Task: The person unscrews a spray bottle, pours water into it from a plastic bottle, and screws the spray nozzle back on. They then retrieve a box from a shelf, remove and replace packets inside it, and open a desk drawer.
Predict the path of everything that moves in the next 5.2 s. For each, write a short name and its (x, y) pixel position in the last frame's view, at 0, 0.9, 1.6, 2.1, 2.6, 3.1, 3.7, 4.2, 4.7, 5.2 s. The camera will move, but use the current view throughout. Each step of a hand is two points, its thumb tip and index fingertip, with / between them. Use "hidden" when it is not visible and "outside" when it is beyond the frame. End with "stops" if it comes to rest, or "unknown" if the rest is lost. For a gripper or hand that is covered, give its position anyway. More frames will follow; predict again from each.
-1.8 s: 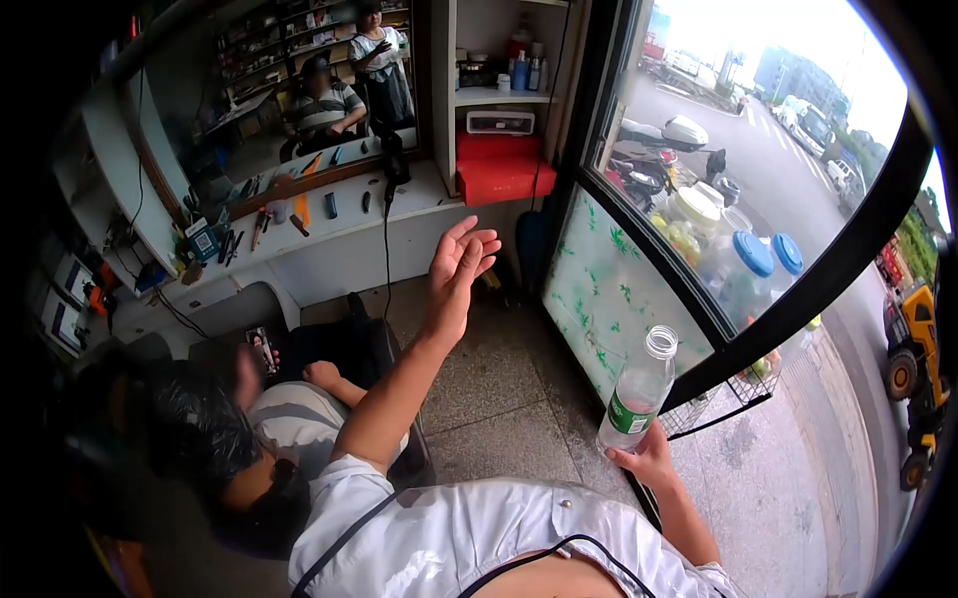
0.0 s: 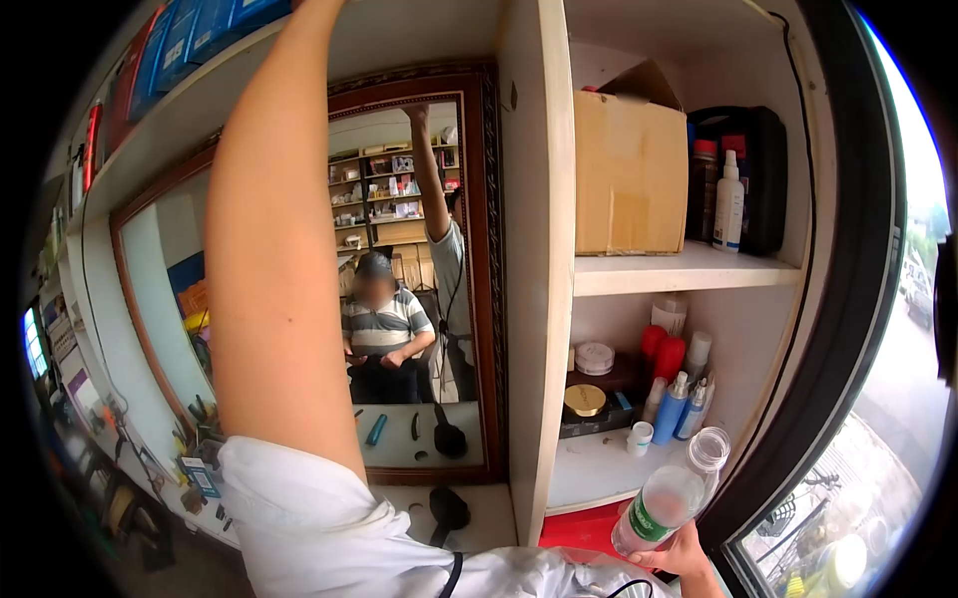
clear plastic water bottle with green label: (666, 501) (669, 575) hidden hidden hidden hidden hidden hidden hidden hidden
left hand: outside (557, 497)/(477, 371) unknown
right hand: (625, 562)/(637, 501) outside/(620, 575) unknown

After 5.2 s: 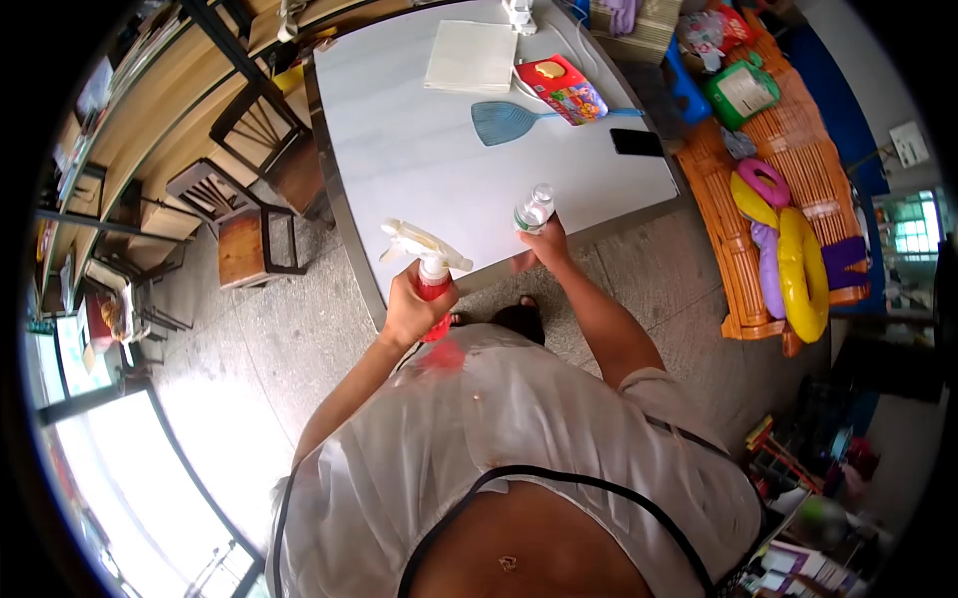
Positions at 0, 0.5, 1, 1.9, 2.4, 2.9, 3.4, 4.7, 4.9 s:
clear plastic water bottle with green label: (533, 211) (536, 182) stops
red spray bottle body: (434, 303) (513, 252) (567, 273) (555, 244) (542, 248) (523, 221) (477, 216) (511, 224) (511, 224)
white trigger spray nozzle with tube: (425, 248) (490, 190) (557, 197) (546, 165) (546, 166) (559, 127) (607, 92) (472, 189) (403, 237)
left hand: (457, 286)/(450, 275) (529, 217)/(517, 216) (587, 242)/(574, 218) (580, 213)/(568, 202) (565, 212)/(553, 200) (549, 213)/(533, 205) (501, 209)/(487, 204) (487, 221)/(489, 215) (428, 252)/(431, 245)
right hand: (519, 233)/(532, 206) (553, 218)/(537, 191) (568, 226)/(568, 227) (577, 211)/(549, 152) (554, 212)/(542, 154) (583, 168)/(557, 128) (612, 133)/(599, 84) (593, 178)/(585, 123) (556, 203)/(554, 153)

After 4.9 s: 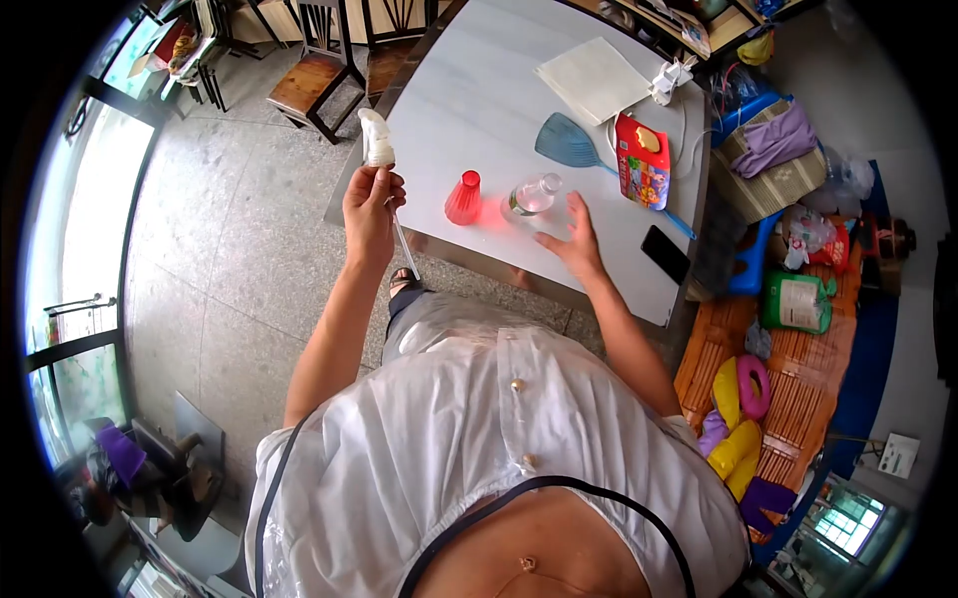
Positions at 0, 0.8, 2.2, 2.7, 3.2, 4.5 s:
clear plastic water bottle with green label: (533, 197) (522, 185) (534, 169) stops
red spray bottle body: (464, 200) (448, 200) hidden (445, 195) hidden hidden
white trigger spray nozzle with tube: (376, 142) (434, 151) hidden (442, 148) hidden hidden
left hand: (384, 170)/(392, 167) (432, 172)/(443, 173) unknown
right hand: (538, 230)/(576, 191) (530, 205)/(538, 162) (538, 185)/(524, 146) (539, 179)/(523, 146) (539, 177)/(523, 146) (541, 172)/(523, 144)

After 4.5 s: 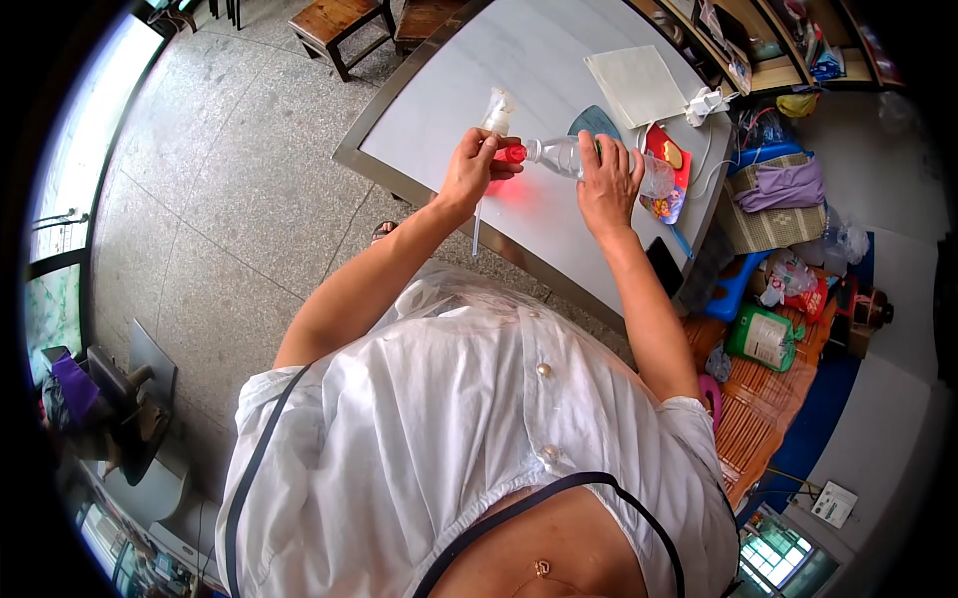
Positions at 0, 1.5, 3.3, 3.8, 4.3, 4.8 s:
clear plastic water bottle with green label: (599, 163) hidden (609, 148) (607, 149) (594, 186) (581, 208)
white trigger spray nozzle with tube: hidden hidden hidden (495, 114) (485, 58) (533, 54)

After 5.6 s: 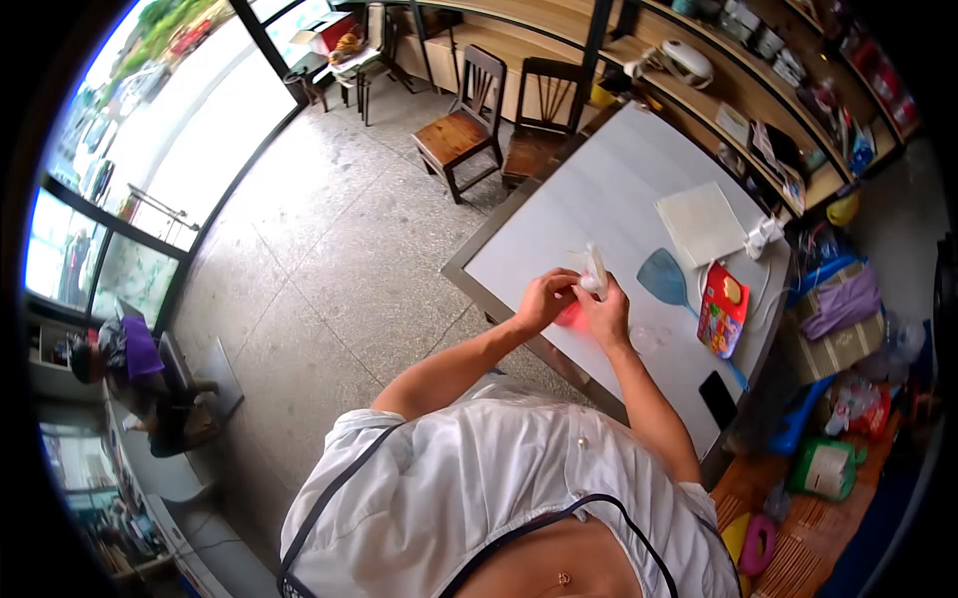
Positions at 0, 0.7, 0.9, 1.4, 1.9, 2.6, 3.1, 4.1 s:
red spray bottle body: (569, 309) (580, 302) (595, 290) (616, 271) (555, 259) (223, 303) (171, 373) (155, 274)
white trigger spray nozzle with tube: (594, 274) (600, 266) (625, 247) (670, 225) (592, 199) (183, 272) (127, 342) (118, 251)
left hand: (575, 296)/(578, 282) (594, 306)/(597, 281) (610, 306)/(614, 282) (633, 289)/(626, 261) (588, 273)/(572, 238) (236, 307)/(217, 274) (171, 361)/(158, 344) (154, 260)/(148, 258)
right hand: (577, 288)/(588, 274) (589, 284)/(591, 266) (618, 276)/(615, 251) (670, 266)/(659, 218) (572, 247)/(566, 210) (181, 323)/(188, 267) (136, 370)/(132, 351) (121, 265)/(120, 267)

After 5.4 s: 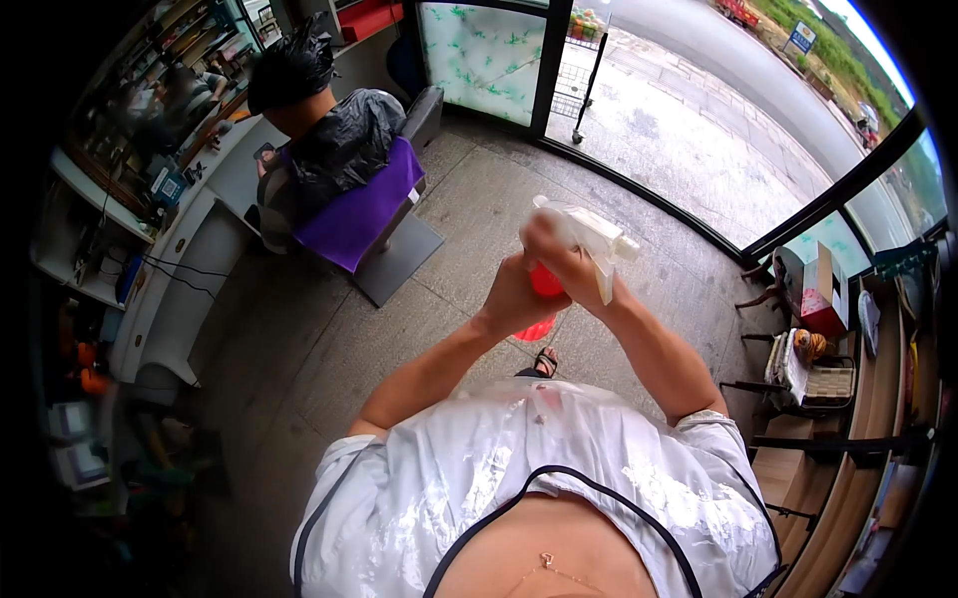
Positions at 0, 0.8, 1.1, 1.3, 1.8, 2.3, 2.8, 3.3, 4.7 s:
red spray bottle body: (540, 296) (594, 74) (605, 60) (621, 60) (674, 88) (696, 103) (698, 106) (695, 105) (565, 14)
white trigger spray nozzle with tube: (588, 235) (615, 37) (637, 30) (652, 34) (701, 75) (719, 97) (724, 101) (723, 101) outside
left hand: (576, 297)/(568, 263) (605, 102)/(596, 92) (610, 88)/(601, 70) (622, 89)/(614, 71) (609, 86)/(607, 71) (593, 87)/(588, 78) (595, 83)/(590, 75) (589, 82)/(585, 74) (482, 28)/(475, 25)
right hand: (525, 238)/(528, 253) (596, 46)/(600, 47) (614, 25)/(629, 24) (641, 25)/(642, 28) (694, 65)/(690, 73) (717, 89)/(713, 96) (721, 94)/(718, 99) (719, 92)/(715, 98) outside

